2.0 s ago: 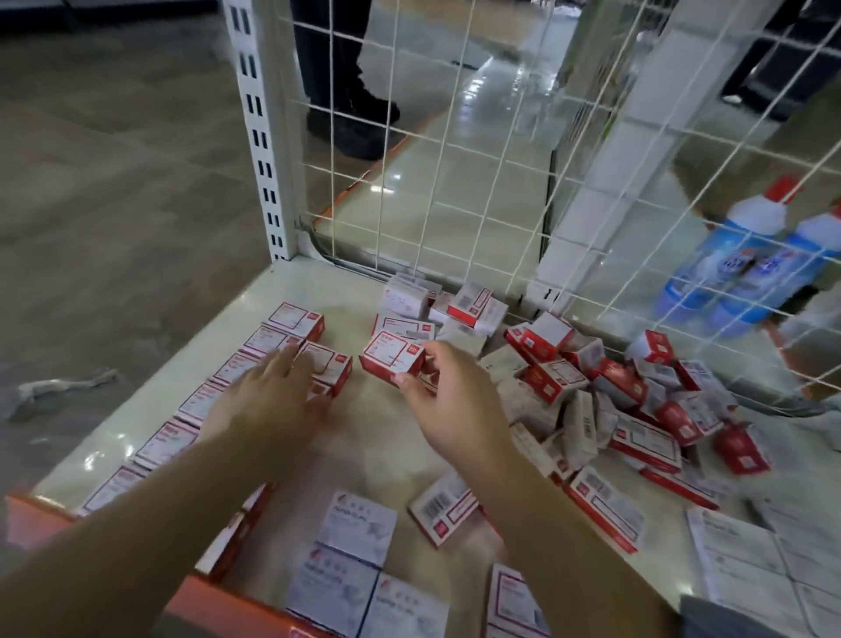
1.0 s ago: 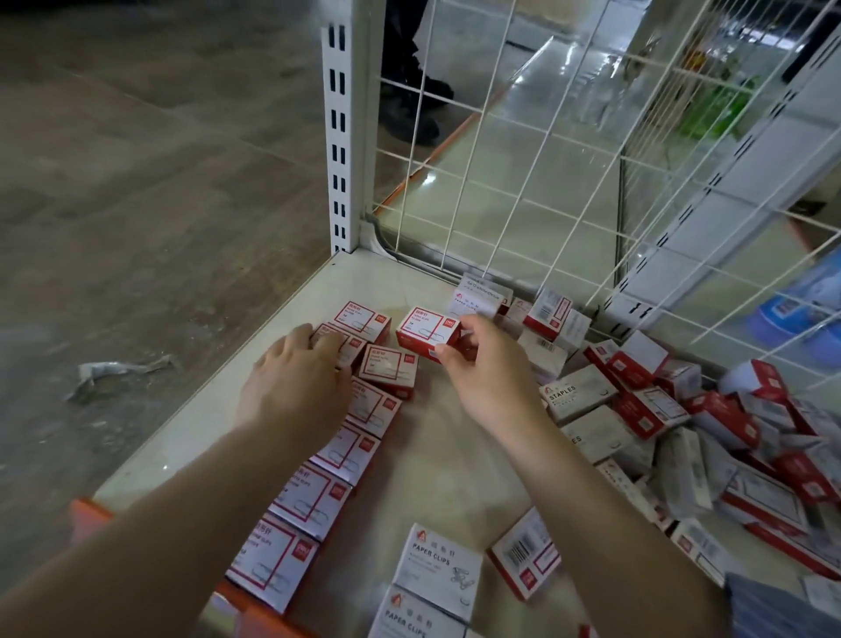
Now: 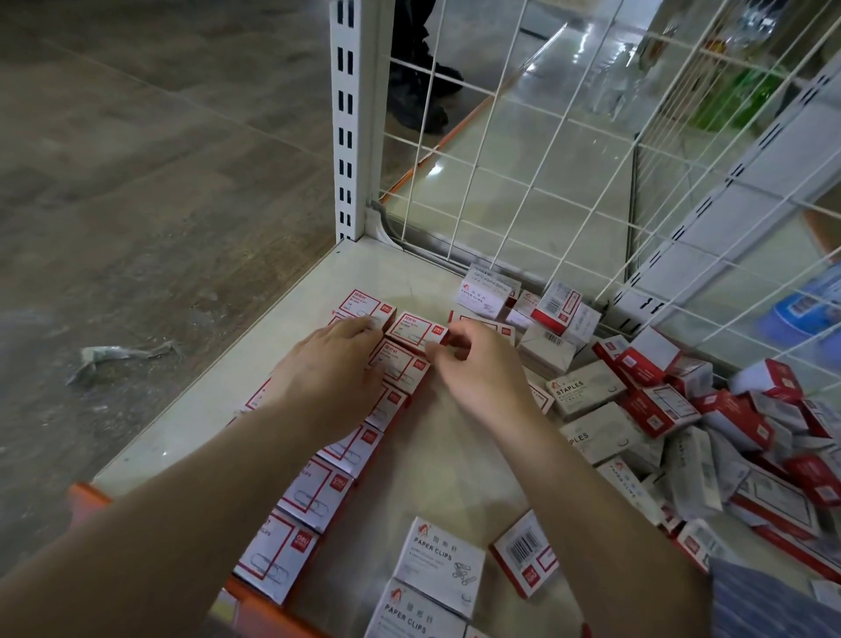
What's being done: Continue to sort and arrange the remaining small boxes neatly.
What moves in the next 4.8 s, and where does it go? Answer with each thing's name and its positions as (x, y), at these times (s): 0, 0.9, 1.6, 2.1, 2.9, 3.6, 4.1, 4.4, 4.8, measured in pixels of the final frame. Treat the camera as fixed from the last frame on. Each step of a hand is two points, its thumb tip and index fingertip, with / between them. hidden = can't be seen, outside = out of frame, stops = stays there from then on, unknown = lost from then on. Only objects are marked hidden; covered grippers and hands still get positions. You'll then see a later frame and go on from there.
left hand: (390, 346)/(389, 306) (391, 350)/(393, 310) (364, 382)/(373, 338) (335, 352)/(333, 307) (340, 345)/(336, 312) (358, 314)/(354, 280) (362, 313)/(357, 285) (365, 315)/(359, 287) (368, 324)/(373, 297)
right hand: (426, 340)/(431, 330) (421, 358)/(426, 318) (430, 387)/(438, 343) (393, 388)/(404, 346) (390, 388)/(398, 349) (401, 348)/(430, 306) (397, 351)/(416, 299) (391, 347)/(392, 295) (392, 352)/(412, 300)

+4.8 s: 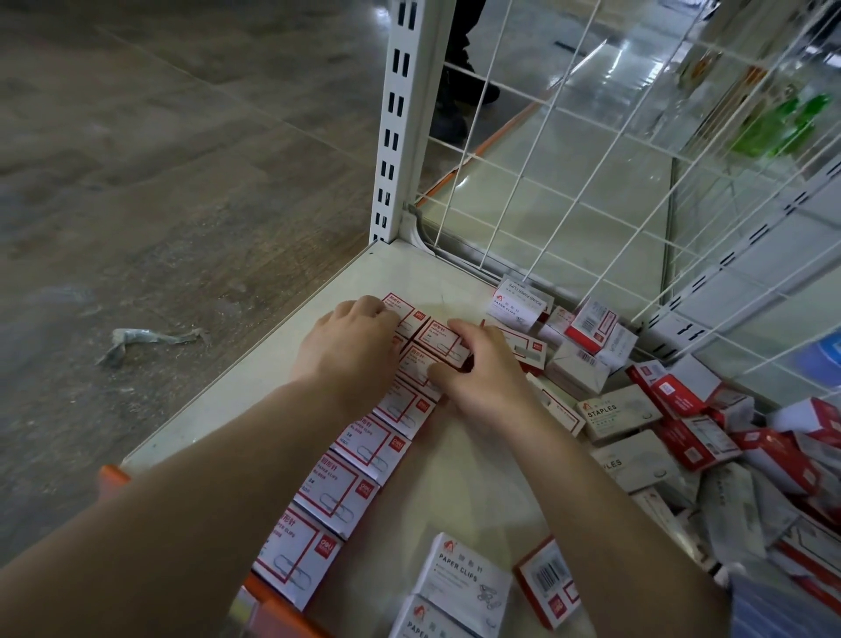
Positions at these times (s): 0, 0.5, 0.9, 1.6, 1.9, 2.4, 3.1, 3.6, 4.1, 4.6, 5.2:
red and white staple box: (557, 405) (557, 405) (542, 415) (517, 427) (553, 437) (628, 535) (693, 536) (689, 555) (676, 606) (660, 570) (664, 567)
left hand: (401, 329)/(406, 301) (411, 352)/(414, 312) (464, 391)/(467, 356) (472, 419)/(475, 390) (486, 423)/(480, 377) (562, 463)/(562, 439) (612, 485)/(621, 492) (610, 494)/(605, 453) (623, 519)/(623, 508) (594, 510)/(607, 518) (601, 521)/(593, 470)
right hand: (421, 359)/(444, 307) (434, 363)/(446, 318) (543, 397)/(544, 366) (524, 444)/(542, 409) (558, 450)/(569, 396) (643, 531)/(629, 449) (676, 566)/(647, 527) (674, 554)/(679, 549) (687, 572)/(676, 557) (669, 594)/(686, 539) (688, 598)/(680, 526)

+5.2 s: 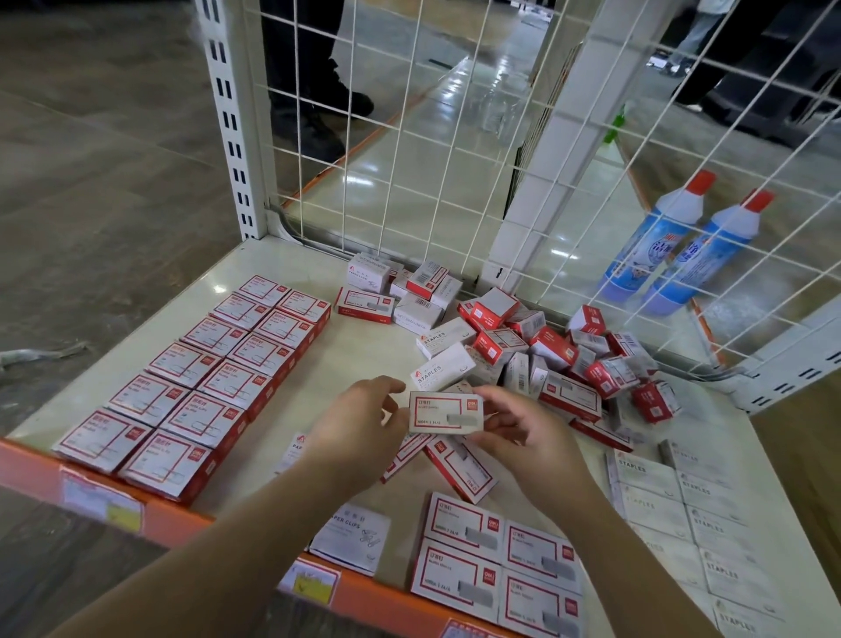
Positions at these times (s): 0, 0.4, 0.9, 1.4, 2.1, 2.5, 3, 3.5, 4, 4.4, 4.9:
red and white staple box: (445, 413) (516, 448) (550, 506) (545, 511) (535, 506) stops
red and white staple box: (461, 468) (461, 468) (461, 468) (461, 468) (461, 468) (462, 464) (460, 459) (483, 452) (486, 466) (489, 470) (505, 421)
left hand: (408, 397)/(408, 369) (456, 416)/(465, 387) (531, 491)/(535, 476) (542, 516)/(552, 478) (508, 468)/(517, 441) (443, 437)/(449, 416) (425, 431)/(429, 419) (445, 415)/(444, 415) (461, 434)/(474, 452) (467, 431)/(480, 436) (467, 433)/(485, 448)
right hand: (467, 432)/(460, 388) (540, 474)/(538, 421) (576, 527)/(572, 483) (569, 541)/(553, 484) (560, 510)/(554, 461) (475, 472)/(490, 442) (451, 469)/(463, 453) (469, 467)/(485, 437) (508, 444)/(504, 412) (499, 429)/(484, 417) (540, 406)/(539, 390)

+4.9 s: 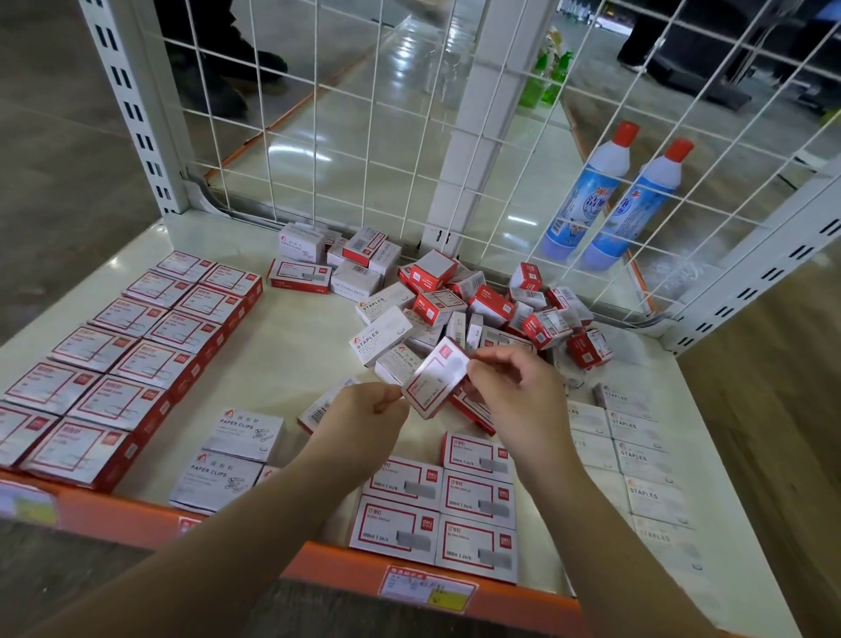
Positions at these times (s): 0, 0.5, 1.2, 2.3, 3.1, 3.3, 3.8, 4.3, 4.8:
red and white staple box: (436, 376) (419, 385) (420, 403) (422, 440) (433, 445) (439, 441) stops
left hand: (402, 391)/(419, 404) (382, 383)/(386, 349) (389, 405)/(391, 378) (420, 421)/(430, 390) (431, 428)/(442, 396) (436, 417)/(447, 389) (442, 413)/(454, 397) (448, 397)/(453, 349) (451, 394)/(461, 373)
right hand: (469, 359)/(468, 343) (444, 406)/(440, 350) (446, 420)/(436, 370) (463, 432)/(449, 406) (465, 439)/(453, 417) (489, 410)/(485, 389) (480, 406)/(489, 390) (486, 414)/(489, 382) (485, 411)/(474, 400)

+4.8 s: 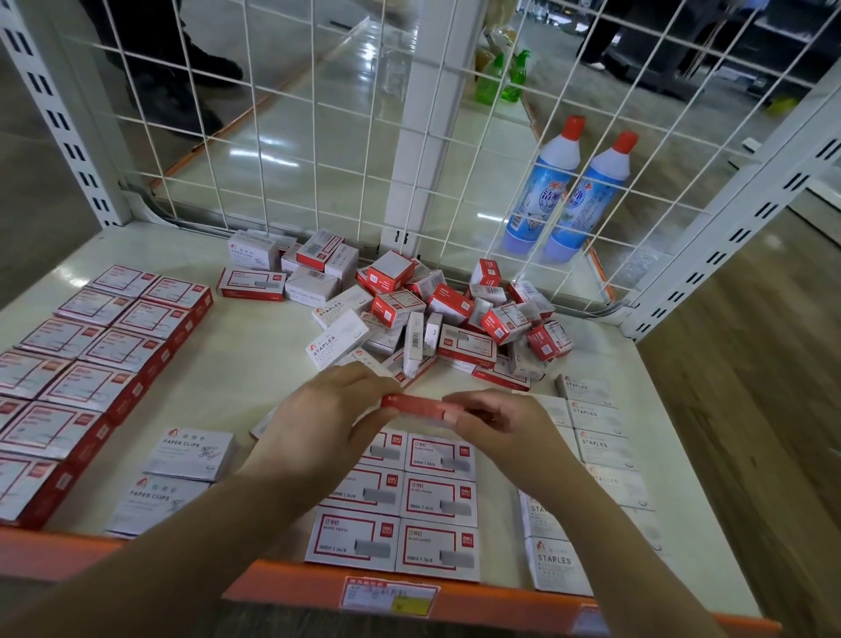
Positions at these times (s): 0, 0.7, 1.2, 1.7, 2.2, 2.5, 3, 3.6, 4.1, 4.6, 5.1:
red and white staple box: (423, 406) (407, 407) (409, 421) (401, 406) (405, 395) (412, 401) (430, 414) (443, 416) (445, 418) (446, 419) (414, 419)
left hand: (404, 396)/(415, 374) (378, 393)/(387, 396) (394, 377)/(402, 354) (377, 362)/(385, 382) (371, 384)/(377, 385) (384, 409)/(389, 407) (398, 424)/(401, 403) (411, 426)/(418, 397) (434, 425)/(441, 374) (436, 429)/(443, 382) (384, 411)/(393, 375)
right hand: (441, 411)/(431, 401) (432, 405)/(418, 404) (424, 398)/(417, 396) (400, 428)/(407, 397) (417, 425)/(413, 383) (438, 418)/(430, 372) (452, 428)/(440, 383) (464, 427)/(453, 401) (464, 434)/(455, 393) (463, 433)/(454, 391) (432, 404)/(432, 373)

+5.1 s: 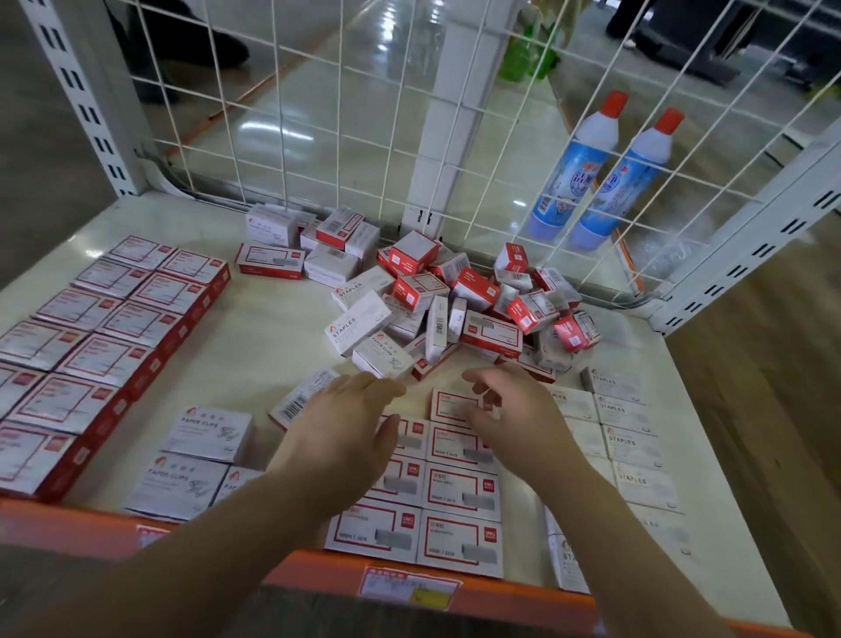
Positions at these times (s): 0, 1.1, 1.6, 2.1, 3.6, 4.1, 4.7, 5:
white paper clip box: (381, 357) (371, 360) (353, 378) (349, 389) (265, 440) (268, 450) (276, 450) (276, 450)
left hand: (408, 398)/(417, 362) (336, 354)/(337, 324) (336, 376)/(344, 349) (337, 385)/(341, 353) (239, 430)/(255, 381) (237, 443)/(259, 384) (247, 422)/(270, 384) (269, 394)/(290, 364)
right hand: (456, 392)/(456, 361) (382, 380)/(393, 331) (367, 411)/(372, 350) (363, 419)/(373, 365) (276, 447)/(291, 416) (280, 439)/(281, 401) (303, 417)/(292, 387) (343, 384)/(332, 342)

